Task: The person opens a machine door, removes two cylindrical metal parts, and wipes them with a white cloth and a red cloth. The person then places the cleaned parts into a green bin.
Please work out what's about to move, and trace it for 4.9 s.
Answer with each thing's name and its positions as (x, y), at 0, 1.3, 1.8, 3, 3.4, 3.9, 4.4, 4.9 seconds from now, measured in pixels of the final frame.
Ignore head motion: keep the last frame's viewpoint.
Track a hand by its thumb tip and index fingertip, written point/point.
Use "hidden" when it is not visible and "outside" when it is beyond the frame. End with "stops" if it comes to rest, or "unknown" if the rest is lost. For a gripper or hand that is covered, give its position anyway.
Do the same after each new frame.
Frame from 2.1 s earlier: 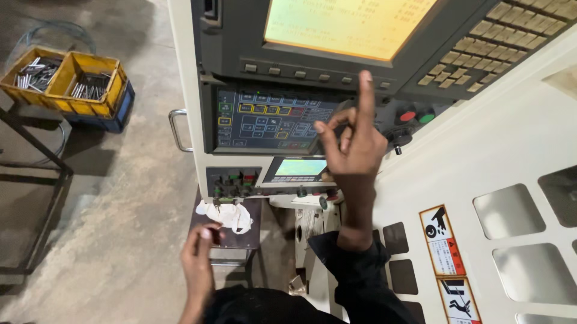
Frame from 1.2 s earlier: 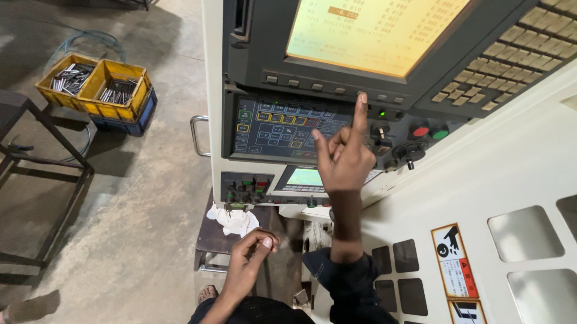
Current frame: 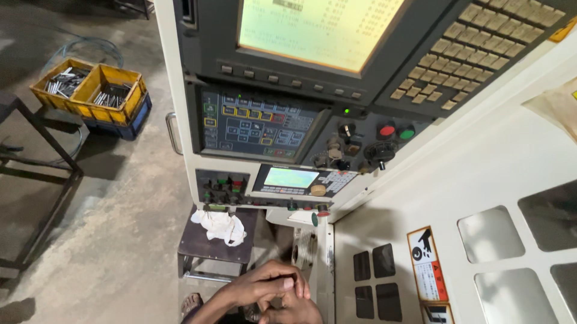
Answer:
left hand: (292, 280)/(298, 295) outside outside outside outside outside outside outside
right hand: (261, 314)/(263, 294) outside outside outside outside outside outside outside

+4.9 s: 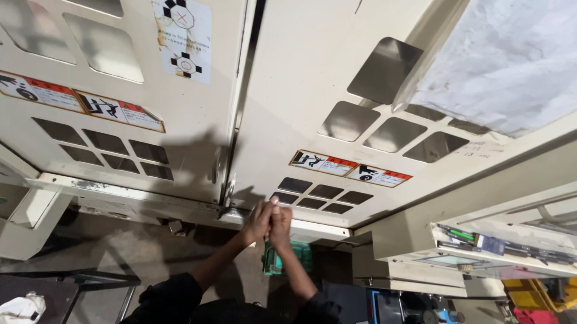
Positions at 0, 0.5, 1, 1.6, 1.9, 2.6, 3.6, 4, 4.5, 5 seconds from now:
left hand: (277, 198)/(277, 212) (250, 209)/(255, 235) (299, 168)/(289, 187) (333, 131)/(326, 149) (287, 192)/(287, 199) (262, 231)/(269, 231) (225, 192)/(221, 175) (223, 186)/(220, 181) stops
right hand: (278, 207)/(272, 214) (248, 224)/(239, 240) (302, 182)/(291, 188) (329, 146)/(308, 136) (283, 194)/(271, 199) (287, 263)/(268, 216) (231, 190)/(228, 191) (225, 195)/(229, 188) (224, 192)/(228, 190) (230, 194)/(235, 189)

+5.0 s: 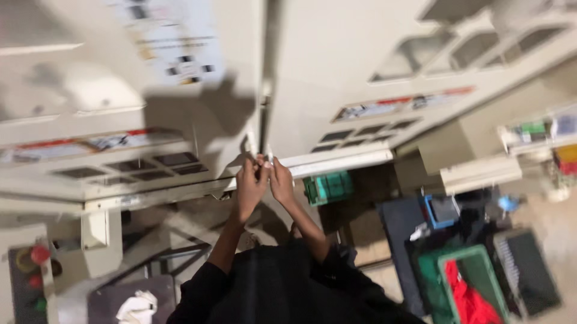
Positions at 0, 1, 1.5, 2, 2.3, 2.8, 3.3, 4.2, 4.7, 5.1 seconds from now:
left hand: (266, 164)/(262, 159) (268, 161)/(260, 158) (268, 160)/(258, 152) (270, 158)/(256, 151) (268, 157)/(254, 151) (268, 159)/(258, 152) (267, 165)/(260, 157) (266, 165)/(261, 164) (266, 166)/(256, 158) (265, 165)/(255, 155)
right hand: (270, 165)/(271, 158) (270, 163)/(263, 154) (271, 164)/(262, 153) (268, 167)/(260, 158) (267, 169)/(260, 160) (273, 166)/(263, 152) stops

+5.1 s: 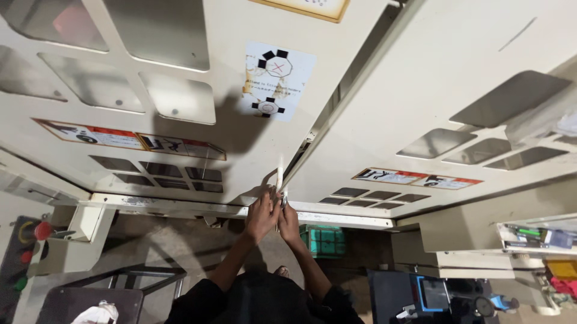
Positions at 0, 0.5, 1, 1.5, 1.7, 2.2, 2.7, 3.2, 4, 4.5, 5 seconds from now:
right hand: (279, 206)/(278, 193) (279, 207)/(276, 203) (278, 207)/(275, 198) (279, 211)/(276, 199) (279, 209)/(276, 197) (279, 208)/(276, 199) (278, 208)/(276, 195) (277, 205)/(275, 205) stops

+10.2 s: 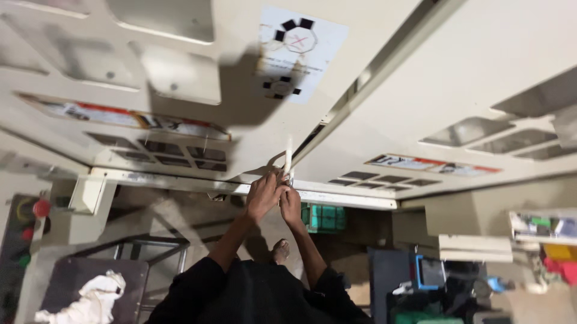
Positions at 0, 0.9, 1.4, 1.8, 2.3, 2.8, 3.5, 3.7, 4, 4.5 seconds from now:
cream sliding machine door with octagon diagram sticker: (153, 101) (151, 96) (149, 95) (150, 97) (152, 97) (151, 98) (153, 97) (152, 96) (134, 100) (119, 100)
left hand: (287, 188)/(277, 176) (291, 186)/(280, 171) (292, 188)/(279, 172) (289, 188)/(282, 170) (300, 188)/(280, 176) (296, 183)/(280, 172) (288, 188)/(280, 174) (289, 186)/(279, 172) (290, 178)/(276, 174) (253, 168)/(243, 171)
right hand: (282, 190)/(279, 194) (286, 190)/(284, 192) (285, 189)/(281, 192) (282, 189)/(278, 191) (290, 191)/(288, 193) (290, 190)/(287, 190) (283, 190)/(278, 192) (282, 190)/(278, 192) (289, 190)/(287, 190) (312, 192)/(313, 197)

